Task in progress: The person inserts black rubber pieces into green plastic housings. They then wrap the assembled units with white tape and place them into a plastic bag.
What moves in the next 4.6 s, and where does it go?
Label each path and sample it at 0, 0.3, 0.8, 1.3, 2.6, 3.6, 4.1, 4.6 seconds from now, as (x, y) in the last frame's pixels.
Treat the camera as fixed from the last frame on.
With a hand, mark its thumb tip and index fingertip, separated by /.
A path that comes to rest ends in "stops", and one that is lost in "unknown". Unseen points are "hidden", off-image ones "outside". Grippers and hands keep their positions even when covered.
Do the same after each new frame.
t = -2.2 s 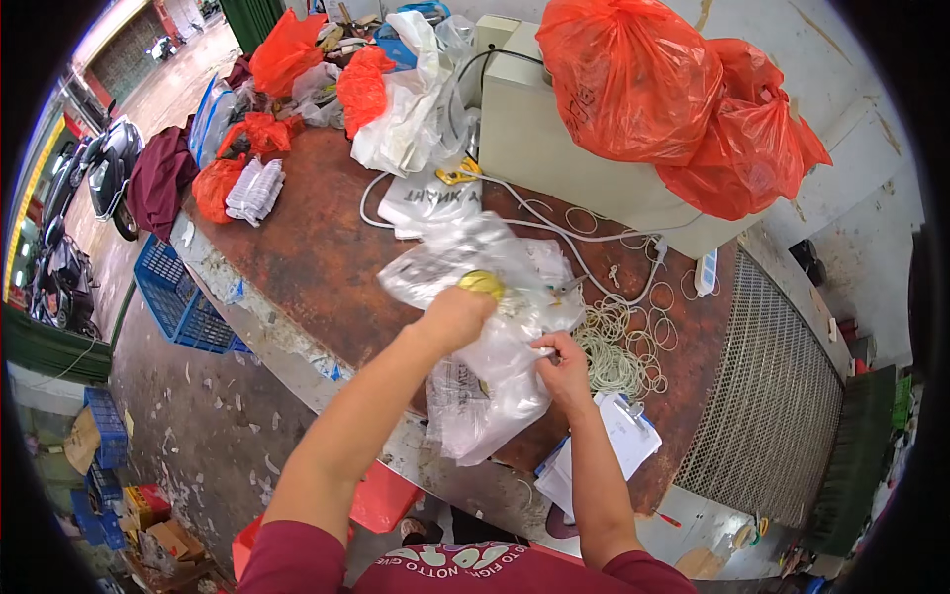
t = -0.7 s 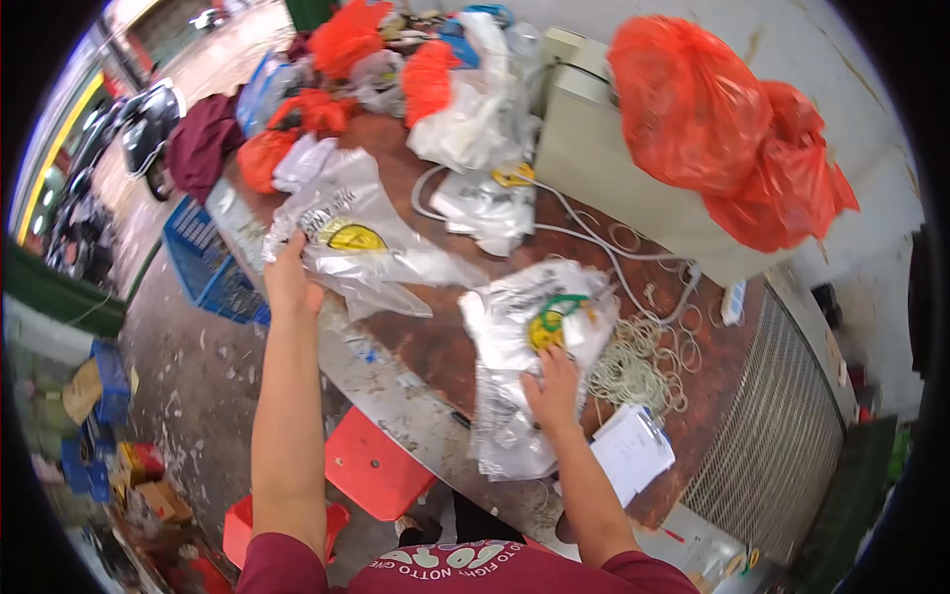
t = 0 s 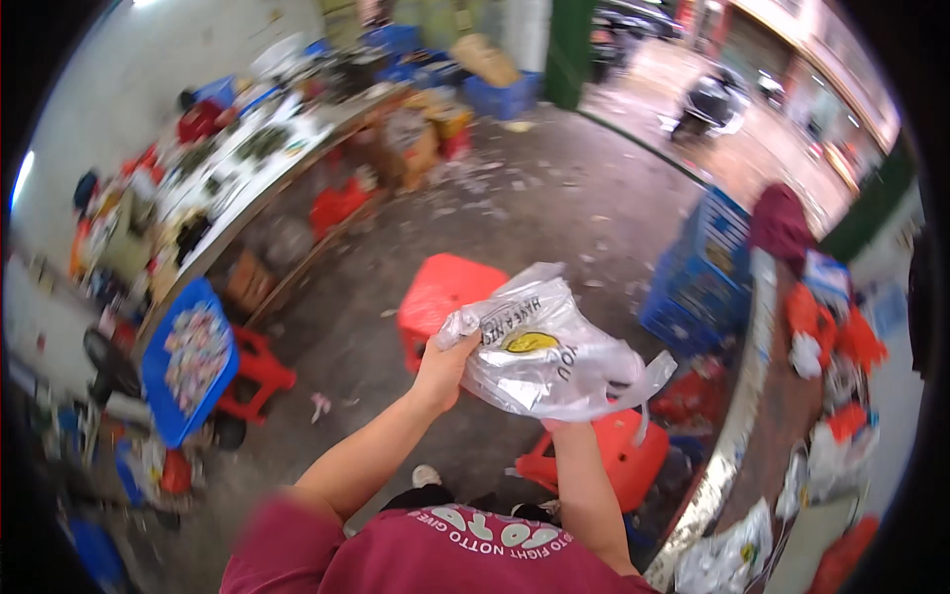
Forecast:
clear smiley-face plastic bag: (534, 349) (321, 328) (200, 333) (224, 340) (199, 410) (169, 319) (168, 271) (201, 265)
clear smiley-face plastic bag: hidden hidden (214, 377) (228, 418) hidden (182, 417) stops
left hand: (481, 331)/(485, 318) (283, 357)/(289, 355) (205, 386)/(210, 387) (206, 428)/(207, 430) (162, 428)/(165, 427) (145, 335)/(151, 323) (148, 301)/(154, 302) (189, 298)/(199, 301)
right hand: (568, 350)/(542, 336) (337, 316)/(328, 315) (214, 324)/(215, 327) (215, 313)/(219, 315) (247, 391)/(244, 401) (182, 321)/(186, 340) (180, 238)/(179, 262) (205, 240)/(207, 243)

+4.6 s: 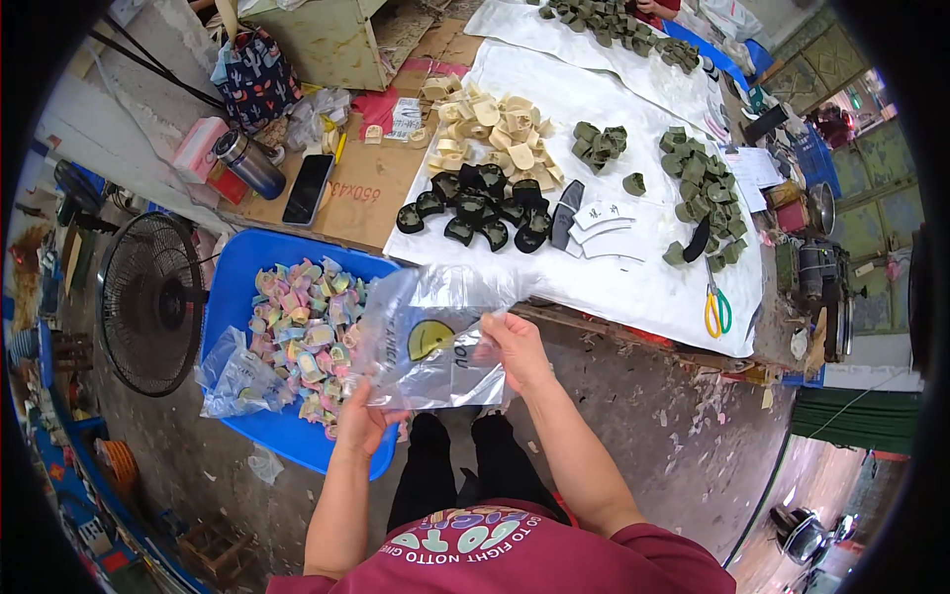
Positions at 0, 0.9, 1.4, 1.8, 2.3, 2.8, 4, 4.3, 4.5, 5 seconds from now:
clear smiley-face plastic bag: (433, 339) (527, 336) (550, 326) (474, 314) (367, 325) (387, 349) (388, 307) (346, 320) (370, 303) (371, 290)
left hand: (363, 376)/(377, 363) (454, 328)/(457, 340) (408, 323)/(374, 289) (424, 331)/(420, 341) (283, 329)/(287, 331) (278, 308)/(293, 308) (314, 314)/(332, 318) (301, 324)/(298, 310) (317, 308)/(311, 288) (318, 295)/(313, 273)
right hand: (485, 318)/(480, 324) (547, 313)/(542, 315) (545, 282)/(547, 297) (479, 247)/(484, 253) (432, 323)/(430, 305) (475, 184)/(475, 162) (375, 322)/(382, 322) (382, 314)/(389, 292) (449, 220)/(465, 167) (468, 184)/(477, 161)

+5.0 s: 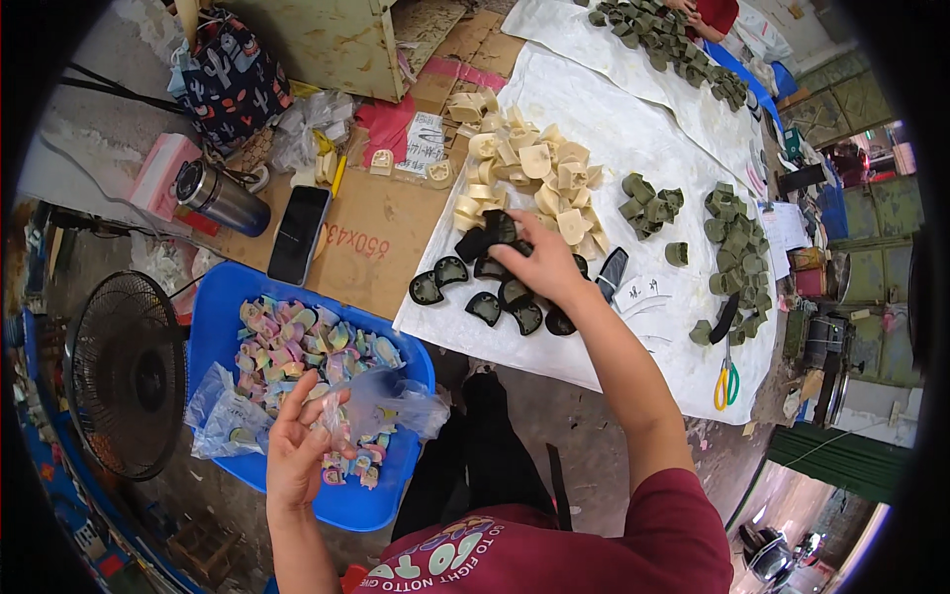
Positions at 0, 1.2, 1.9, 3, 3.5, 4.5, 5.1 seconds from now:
clear smiley-face plastic bag: (386, 407) (337, 408) (362, 397) (370, 396) (369, 395) (360, 398) (353, 395)
black-wrapped housings: (490, 235) (334, 401) hidden hidden hidden hidden hidden
black-wrapped housings: (426, 288) (422, 281) (352, 399) hidden hidden hidden hidden
black-wrapped housings: (451, 270) (451, 270) (451, 270) (460, 298) (509, 245) hidden hidden
black-wrapped housings: hidden (466, 244) (466, 244) (466, 244) (466, 244) (450, 260) (416, 321)
left hand: (326, 429)/(311, 372) (296, 448)/(286, 377) (325, 454)/(316, 376) (335, 437)/(318, 379) (338, 434)/(322, 376) (305, 429)/(300, 368) (303, 419)/(299, 360)
right hand: (499, 250)/(510, 216) (430, 315)/(418, 279) (328, 382)/(329, 381) (452, 317)/(430, 288) (512, 217)/(507, 204) (443, 288)/(445, 254) (414, 346)/(412, 321)

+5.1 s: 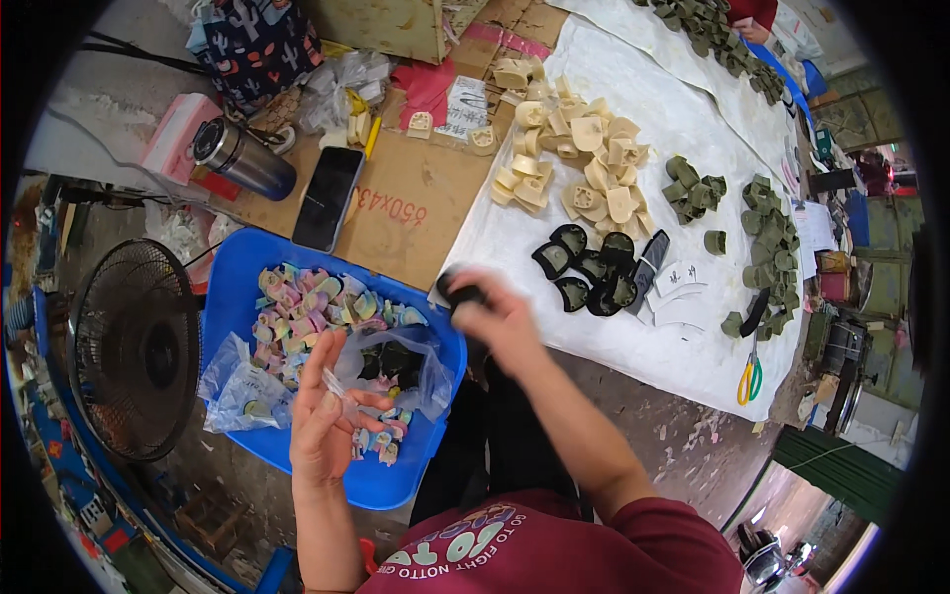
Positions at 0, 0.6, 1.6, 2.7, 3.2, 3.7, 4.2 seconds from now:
clear smiley-face plastic bag: (393, 371) (406, 370) (386, 367) (409, 374) (407, 371) (408, 370) (415, 368)
black-wrapped housings: (612, 294) (610, 296) (399, 376) hidden hidden hidden hidden
left hand: (338, 398)/(332, 331) (335, 396)/(333, 336) (343, 408)/(345, 344) (337, 399)/(336, 337) (340, 396)/(339, 334) (324, 390)/(328, 337) (321, 384)/(326, 331)
right hand: (457, 319)/(456, 292) (572, 303)/(621, 274) (417, 383)/(421, 341) (538, 298)/(590, 261) (558, 309)/(586, 279) (491, 287)/(528, 249) (533, 266)/(549, 238)

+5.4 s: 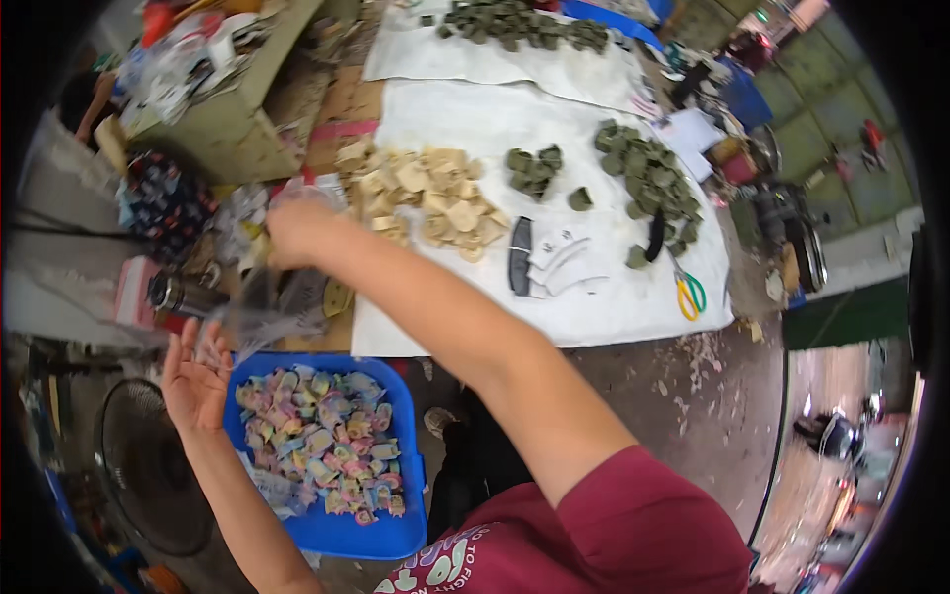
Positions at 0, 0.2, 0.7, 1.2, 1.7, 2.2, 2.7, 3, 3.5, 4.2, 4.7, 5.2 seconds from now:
clear smiley-face plastic bag: (285, 294) (306, 257) (321, 256) stops
curved black strip: (656, 235) (656, 235) (656, 235) (631, 255) (647, 255) (649, 276) (641, 274) (626, 273) (637, 259) (640, 283) (654, 293) (684, 309)
clear backing film: hidden hidden hidden hidden hidden hidden (678, 272) (709, 291) hidden hidden hidden hidden
left hand: (174, 341)/(189, 319) (201, 316)/(217, 301) (336, 384)/(337, 371) (653, 260)/(648, 252) (662, 272)/(665, 255) (664, 273)/(664, 266) (644, 257)/(647, 261) (626, 245)/(628, 247) (642, 240)/(645, 243) (646, 256)/(646, 257) (670, 305)/(682, 294) (686, 319)/(688, 310)
right hand: (278, 264)/(289, 235) (342, 267)/(343, 243) (665, 255)/(659, 264) (659, 261)/(662, 258) (666, 261)/(661, 264) (670, 268)/(667, 272) (691, 282)/(687, 283) (724, 307)/(719, 307) (685, 340)/(693, 320) (681, 270)/(687, 257) (703, 301)/(689, 307) (691, 302)/(686, 300)

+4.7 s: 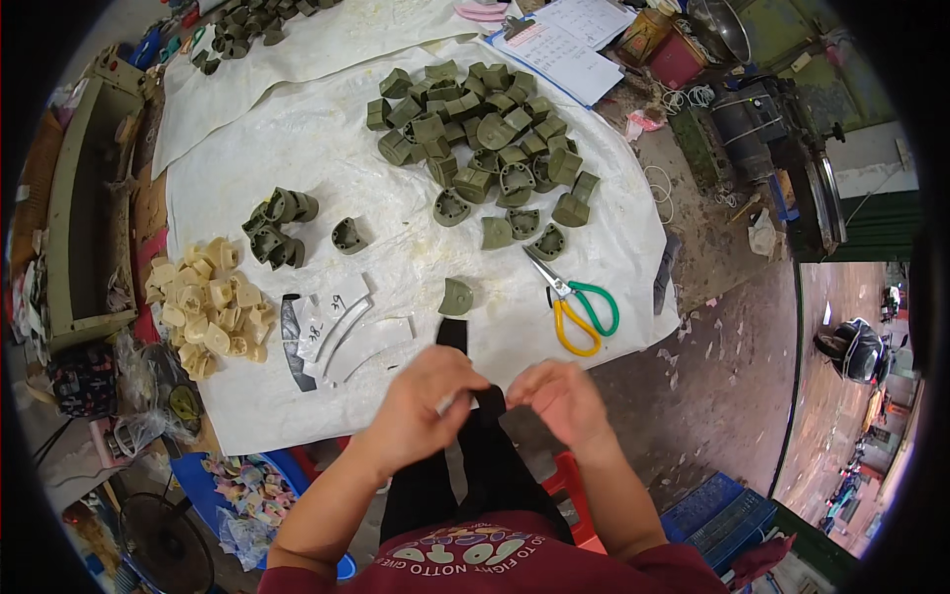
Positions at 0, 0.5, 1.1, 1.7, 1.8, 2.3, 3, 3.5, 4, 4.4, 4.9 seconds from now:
curved black strip: (463, 359) (548, 355) (549, 370) (513, 323) (492, 348) (466, 332) (463, 326) (461, 305) (512, 311) (522, 320) (521, 324)
green plastic housing: (456, 297) (456, 297) (487, 315) (430, 317) (428, 316) (410, 315) (410, 315) (408, 321) (454, 350) (457, 323) (459, 342)
left hand: (469, 398)/(484, 382) (505, 413)/(514, 393) (487, 334)/(496, 311) (431, 325)/(429, 291) (421, 321)/(425, 291) (369, 315)/(399, 276) (378, 318)/(397, 270) (427, 338)/(366, 270) (470, 373)/(406, 301) (477, 365)/(397, 287) (471, 377)/(412, 293)
right hand: (555, 365)/(521, 382) (557, 342)/(547, 341) (566, 356)/(556, 351) (505, 332)/(494, 317) (486, 341)/(470, 311) (448, 331)/(439, 259) (450, 323)/(440, 254) (463, 373)/(467, 324) (495, 328)/(475, 313) (485, 329)/(489, 308) (487, 337)/(485, 323)

